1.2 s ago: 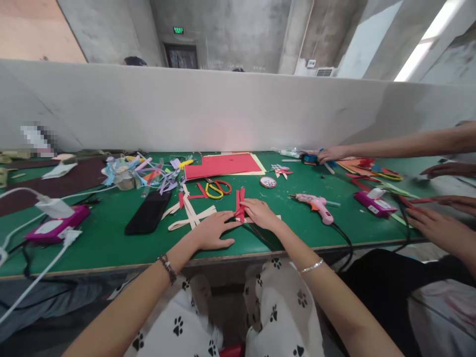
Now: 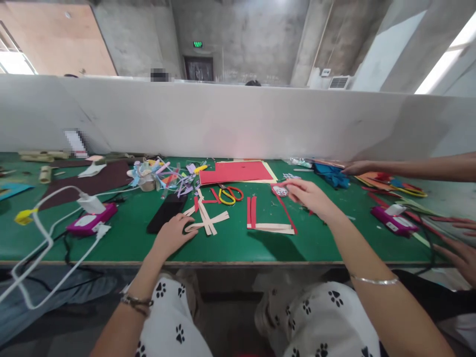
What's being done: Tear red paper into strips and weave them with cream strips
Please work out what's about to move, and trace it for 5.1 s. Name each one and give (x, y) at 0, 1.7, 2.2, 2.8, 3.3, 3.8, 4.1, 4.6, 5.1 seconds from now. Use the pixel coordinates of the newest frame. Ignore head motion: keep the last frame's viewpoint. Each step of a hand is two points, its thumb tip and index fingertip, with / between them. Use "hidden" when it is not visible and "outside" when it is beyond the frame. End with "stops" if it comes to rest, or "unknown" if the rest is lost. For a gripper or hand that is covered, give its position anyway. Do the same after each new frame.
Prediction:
folded red paper strip: (283, 203) (273, 195) stops
folded cream paper strip: (207, 222) (187, 229) (202, 229) (218, 213) (228, 211) (242, 208) (295, 187) (242, 209) (248, 205)
folded cream paper strip: (206, 218) (206, 218) (214, 216) (222, 194) (223, 195) (236, 199) (224, 206) (233, 199) (234, 193)
left hand: (195, 227)/(193, 222) (195, 194)/(201, 203) (209, 203)/(207, 203) (218, 195)/(216, 184) (224, 196)/(226, 184) (231, 201)/(236, 192) (222, 193)/(233, 191) (229, 194)/(237, 191) (230, 194)/(234, 191)

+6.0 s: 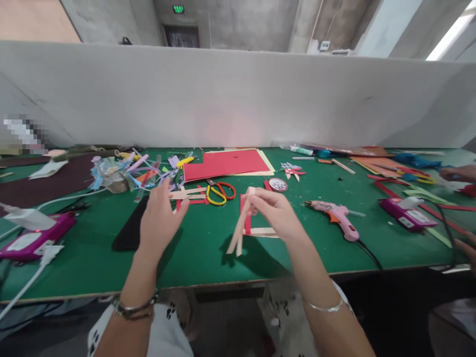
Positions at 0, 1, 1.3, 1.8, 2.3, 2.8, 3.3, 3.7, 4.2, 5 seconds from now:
folded red paper strip: (269, 186) (269, 186) (269, 186) (269, 186) (269, 186) (269, 186) (269, 186) (272, 199) (276, 194) (303, 217)
folded cream paper strip: (265, 232) (265, 234) (263, 234) (264, 234) (270, 235) (268, 236) (270, 236) (272, 234) (272, 234) (275, 232)
folded cream paper strip: (242, 220) (165, 234) stops
left hand: (190, 200)/(177, 179) (236, 249)/(242, 227) (246, 261)/(250, 235) (244, 268)/(252, 238) (245, 267)/(253, 237) (244, 265)/(253, 238) (244, 265)/(253, 238) (243, 265)/(252, 232) (244, 241)/(248, 220) (264, 234)/(263, 235)
right hand: (248, 197)/(241, 202) (266, 234)/(258, 228) (266, 233)/(257, 230) (265, 230)/(259, 227) (280, 227)/(275, 229) (284, 233)/(280, 238) (291, 232)/(285, 236) (278, 193)/(263, 191) (278, 189)/(272, 192) (316, 225)/(309, 220)

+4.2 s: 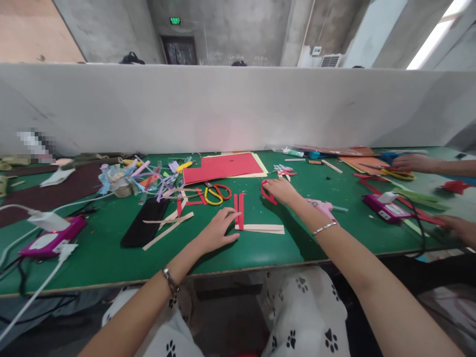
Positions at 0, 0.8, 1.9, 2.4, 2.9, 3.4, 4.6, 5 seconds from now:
folded red paper strip: (267, 193) (288, 212) (263, 232) (265, 234) (261, 221) (255, 217) (254, 212) (255, 211)
folded cream paper strip: (263, 228) (266, 227) (262, 221) (262, 219) (250, 215) (247, 220) (252, 221) (253, 219)
left hand: (238, 235)/(242, 217) (256, 229)/(255, 230) (259, 225)/(251, 229) (254, 223)/(252, 225) (249, 220)/(251, 224) (249, 221)/(251, 226) (241, 228)/(243, 221) (237, 236)/(242, 225)
right hand: (269, 189)/(265, 192) (300, 219)/(295, 215) (273, 246)/(267, 247) (272, 245)/(262, 246) (265, 219)/(260, 227) (260, 227)/(260, 232) (260, 223)/(260, 229) (259, 222)/(260, 227)

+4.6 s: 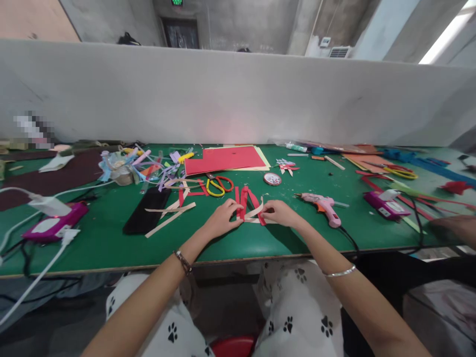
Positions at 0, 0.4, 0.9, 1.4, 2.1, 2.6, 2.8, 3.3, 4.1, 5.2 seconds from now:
left hand: (242, 220)/(244, 212) (238, 227)/(243, 216) (238, 238)/(242, 222) stops
right hand: (261, 216)/(261, 221) (260, 215)/(261, 219) (259, 214)/(258, 216) (255, 210)/(255, 213) (260, 229)/(257, 223) (254, 225)/(253, 219) (253, 224)/(252, 221) (250, 223)/(247, 222) stops

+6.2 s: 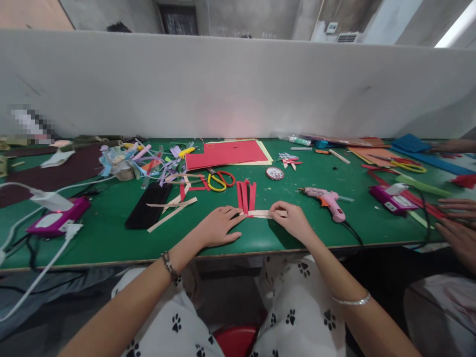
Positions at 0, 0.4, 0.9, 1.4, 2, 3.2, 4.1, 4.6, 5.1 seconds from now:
folded cream paper strip: (263, 213) (258, 212) (254, 214) (253, 213) (257, 215) (263, 209) (279, 208) stops
left hand: (241, 234)/(246, 218) (241, 234)/(246, 217) (247, 220)/(246, 212) (246, 216)/(245, 215) (246, 218)/(249, 215) (238, 236)/(242, 216) (228, 230)/(229, 213) (254, 240)/(248, 217) (261, 241)/(250, 219)
right hand: (271, 213)/(271, 216) (260, 215)/(256, 209) (254, 216)/(254, 217) (252, 216)/(251, 216) (257, 212)/(259, 215) (277, 205)/(276, 203) (295, 204)/(292, 205) (248, 196)/(250, 200) (241, 200)/(244, 203)

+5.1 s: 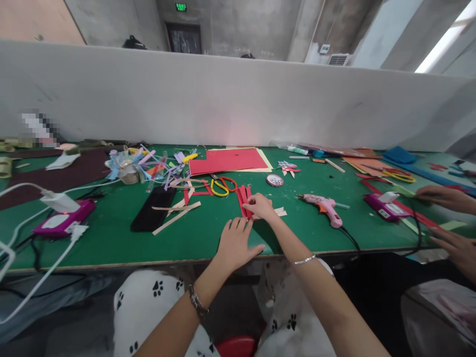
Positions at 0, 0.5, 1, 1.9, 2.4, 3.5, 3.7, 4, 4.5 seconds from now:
folded cream paper strip: (279, 212) (279, 212) (279, 212) (279, 212) (262, 215) (265, 215) (266, 216) (284, 213) (284, 213)
left hand: (263, 245)/(252, 223) (264, 246)/(253, 222) (263, 246)/(253, 223) (248, 221)/(249, 222) stops
right hand: (243, 205)/(246, 208) (246, 203)/(248, 207) (244, 204)/(247, 206) (244, 205)/(247, 202) (255, 222)/(254, 216) (255, 219)/(252, 216) (253, 219)/(252, 217) stops

